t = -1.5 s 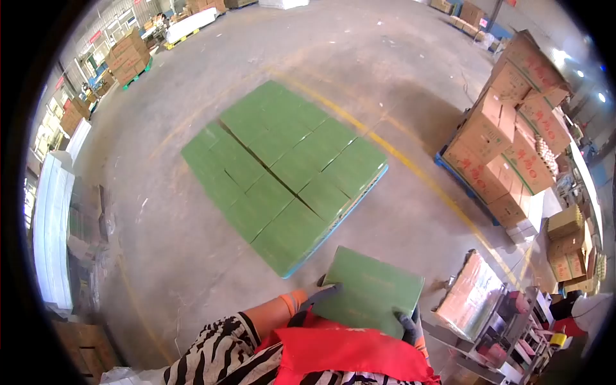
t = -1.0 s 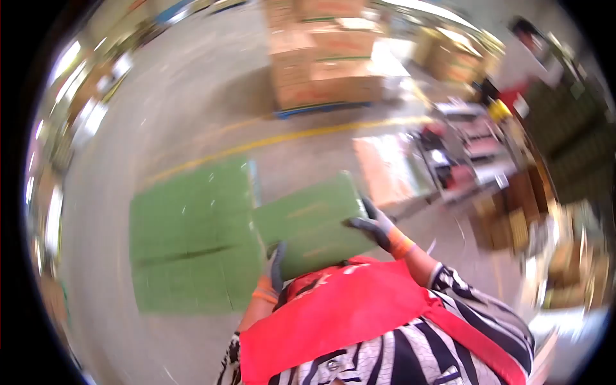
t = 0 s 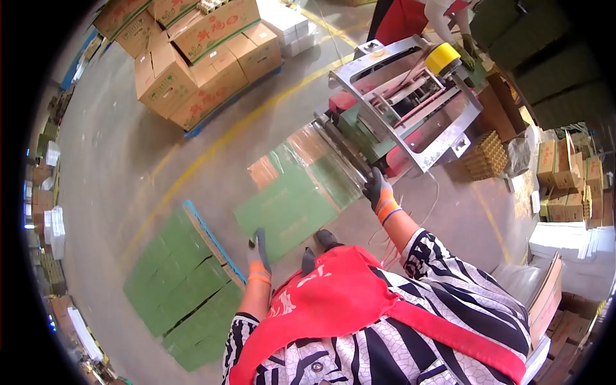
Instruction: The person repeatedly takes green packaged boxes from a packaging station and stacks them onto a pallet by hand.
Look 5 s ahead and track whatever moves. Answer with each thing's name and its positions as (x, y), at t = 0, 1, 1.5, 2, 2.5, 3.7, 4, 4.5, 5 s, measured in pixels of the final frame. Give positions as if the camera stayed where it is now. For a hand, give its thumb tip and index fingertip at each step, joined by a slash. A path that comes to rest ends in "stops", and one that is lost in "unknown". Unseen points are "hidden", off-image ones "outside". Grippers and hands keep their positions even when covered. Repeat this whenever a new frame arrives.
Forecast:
green cardboard box: (286, 214) (278, 194) (222, 314) outside (173, 365) (175, 360) stops
green cardboard box: (364, 135) (332, 150) (222, 276) (179, 364) (155, 343) stops
green cardboard box: hidden hidden hidden hidden hidden hidden (321, 180) (321, 180) (293, 191)
left hand: (258, 233)/(259, 230) (256, 210)/(256, 206) (223, 331)/(222, 326) outside (181, 371)/(182, 369) (221, 380)/(224, 378) (243, 383)/(250, 383) (235, 302)/(234, 291) (272, 210)/(269, 204)
right hand: (376, 169)/(373, 169) (341, 172)/(338, 165) (241, 290)/(240, 281) (187, 366)/(187, 358) (159, 344)/(159, 340) (220, 349)/(224, 349) (264, 362)/(271, 360) (333, 265)/(333, 262) (366, 157)/(353, 166)

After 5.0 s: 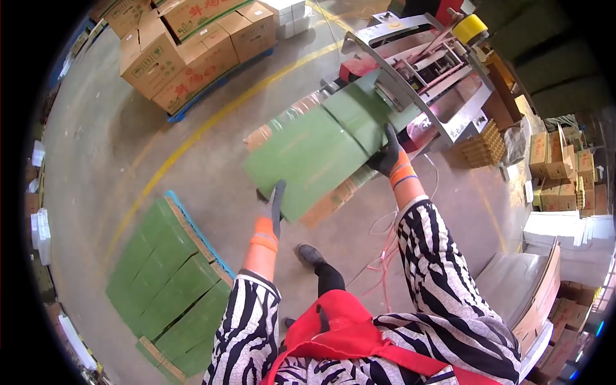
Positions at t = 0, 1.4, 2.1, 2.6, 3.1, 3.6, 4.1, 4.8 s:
green cardboard box: (305, 162) (257, 223) (256, 268) (199, 363) (178, 368) stops
green cardboard box: (366, 114) (331, 159) (319, 200) (177, 316) (154, 339) stops
green cardboard box: hidden (379, 105) (379, 105) (379, 105) (379, 105) (379, 105) (323, 147) (239, 202)
green cardboard box: hidden hidden hidden hidden hidden hidden (367, 103) (313, 153)
left hand: (279, 185)/(273, 180) (230, 250)/(225, 244) (234, 297)/(231, 292) (205, 383)/(206, 380) (184, 382)/(185, 379) (182, 337)/(183, 330) (275, 170)/(276, 164) (199, 231)/(203, 222)
right hand: (387, 126)/(369, 138) (333, 179)/(331, 181) (321, 232)/(320, 228) (178, 338)/(184, 321) (155, 355)/(154, 342) (185, 319)/(189, 310) (387, 152)/(394, 140) (312, 180)/(331, 174)

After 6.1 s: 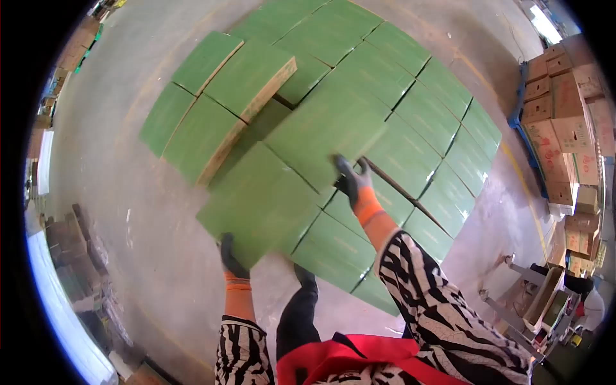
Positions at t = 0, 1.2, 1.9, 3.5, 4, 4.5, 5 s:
green cardboard box: (258, 204) hidden hidden (205, 168) stops
green cardboard box: (325, 133) hidden hidden (265, 112) stops
green cardboard box: hidden (557, 307) (559, 290) (302, 225) stops
green cardboard box: hidden (556, 315) (552, 298) (348, 157) stops
left hand: (225, 238)/(230, 225) (561, 304)/(557, 296) (561, 285)/(557, 282) (349, 264)/(331, 257) (556, 290)/(546, 285) (553, 307)/(550, 298) (547, 304)/(545, 297)
right hand: (342, 160)/(356, 159) (553, 330)/(545, 325) (556, 312)/(550, 321) (436, 236)/(441, 223) (549, 340)/(545, 340) (558, 324)/(551, 328) (550, 331)/(538, 332)

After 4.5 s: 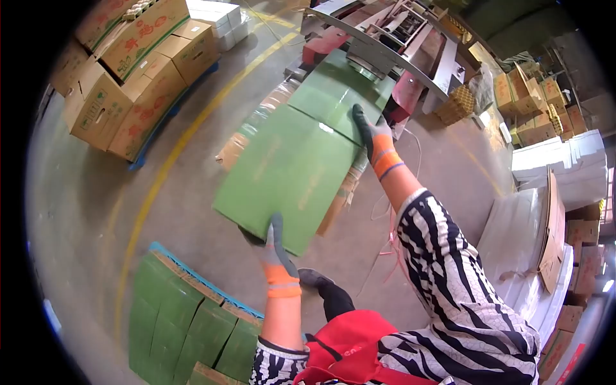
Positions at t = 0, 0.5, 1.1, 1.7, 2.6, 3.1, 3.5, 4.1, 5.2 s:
green cardboard box: (287, 178) (253, 268) (262, 325) outside stops
green cardboard box: (339, 96) (318, 164) (286, 264) (220, 372) (218, 365) stops
green cardboard box: hidden (348, 90) (348, 90) (348, 90) (348, 90) (281, 176) (274, 205) (287, 246) (250, 264)
green cardboard box: hidden hidden hidden hidden hidden (337, 99) (333, 111) (316, 180) (275, 211)
left hand: (271, 226)/(262, 218) (245, 308)/(240, 298) (267, 355)/(263, 348) outside (258, 354)/(252, 351) (259, 231)/(262, 218) (257, 259)/(261, 249) (266, 306)/(251, 291) (243, 311)/(244, 299)
right hand: (355, 109)/(370, 110) (354, 172)/(362, 176) (314, 272)/(316, 255) (217, 375)/(211, 360) (285, 313)/(284, 297) (368, 120)/(368, 121) (349, 136)/(356, 139) (351, 192)/(343, 190) (312, 197)/(314, 186)

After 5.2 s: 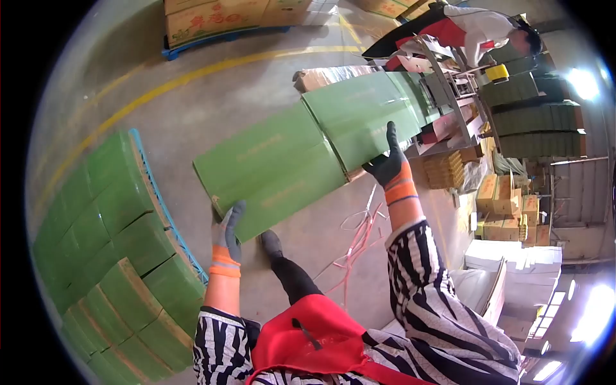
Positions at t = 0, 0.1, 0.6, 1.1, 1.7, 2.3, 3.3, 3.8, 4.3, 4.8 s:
green cardboard box: (269, 170) (266, 174) (208, 335) (185, 333) stops
green cardboard box: (361, 120) (356, 121) (170, 276) (142, 273) stops
green cardboard box: (416, 96) (416, 96) (416, 96) (416, 96) (311, 135) (255, 134) hidden hidden hidden hidden
green cardboard box: hidden hidden hidden hidden (408, 95) (408, 95) hidden hidden (88, 311) (88, 311)
left hand: (235, 211)/(240, 202) (231, 223)/(233, 211) (226, 361)/(223, 355) (195, 325)/(190, 320) (290, 77)/(297, 88) (296, 50)/(298, 63) unknown
right hand: (388, 130)/(377, 133) (384, 133)/(374, 137) (183, 272)/(189, 254) (201, 241)/(202, 225) (358, 148)/(342, 134) (225, 142)/(237, 143) unknown

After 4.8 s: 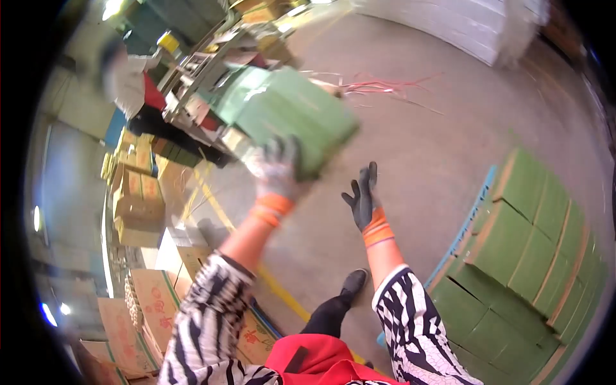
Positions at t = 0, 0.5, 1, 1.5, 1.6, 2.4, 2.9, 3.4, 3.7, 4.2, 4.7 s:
green cardboard box: (298, 120) (338, 136) (378, 127) (468, 299) (473, 310) (510, 311) (510, 311) (510, 311) (510, 311) (510, 311) hidden
green cardboard box: (239, 94) (257, 98) (283, 90) (474, 235) (490, 260) (529, 272) (529, 272) (529, 272) (529, 272) (529, 272) hidden
green cardboard box: hidden (235, 89) (235, 89) (235, 89) (235, 89) (235, 89) (235, 89) (291, 79) (357, 132) (465, 309) (493, 308)
green cardboard box: hidden hidden hidden hidden hidden hidden (237, 73) (256, 73) (306, 89) (483, 255) (522, 261)
left hand: (312, 181)/(291, 138) (243, 112)/(255, 120) (279, 116)/(295, 120) (453, 250)/(443, 230) (472, 265)/(465, 246) (436, 246)/(435, 239) (230, 95)/(234, 99) (252, 87)/(258, 88) (292, 107)/(300, 106) (468, 253)/(463, 245) (493, 254)/(491, 239)
right hand: (373, 178)/(376, 171) (392, 187)/(396, 177) (425, 174)/(442, 161) (452, 330)/(454, 324) (455, 338)/(457, 333) (487, 324)/(495, 327) (309, 101)/(316, 102) (335, 111)/(337, 112) (378, 178)/(380, 175) (446, 334)/(447, 329) (464, 317)/(476, 320)

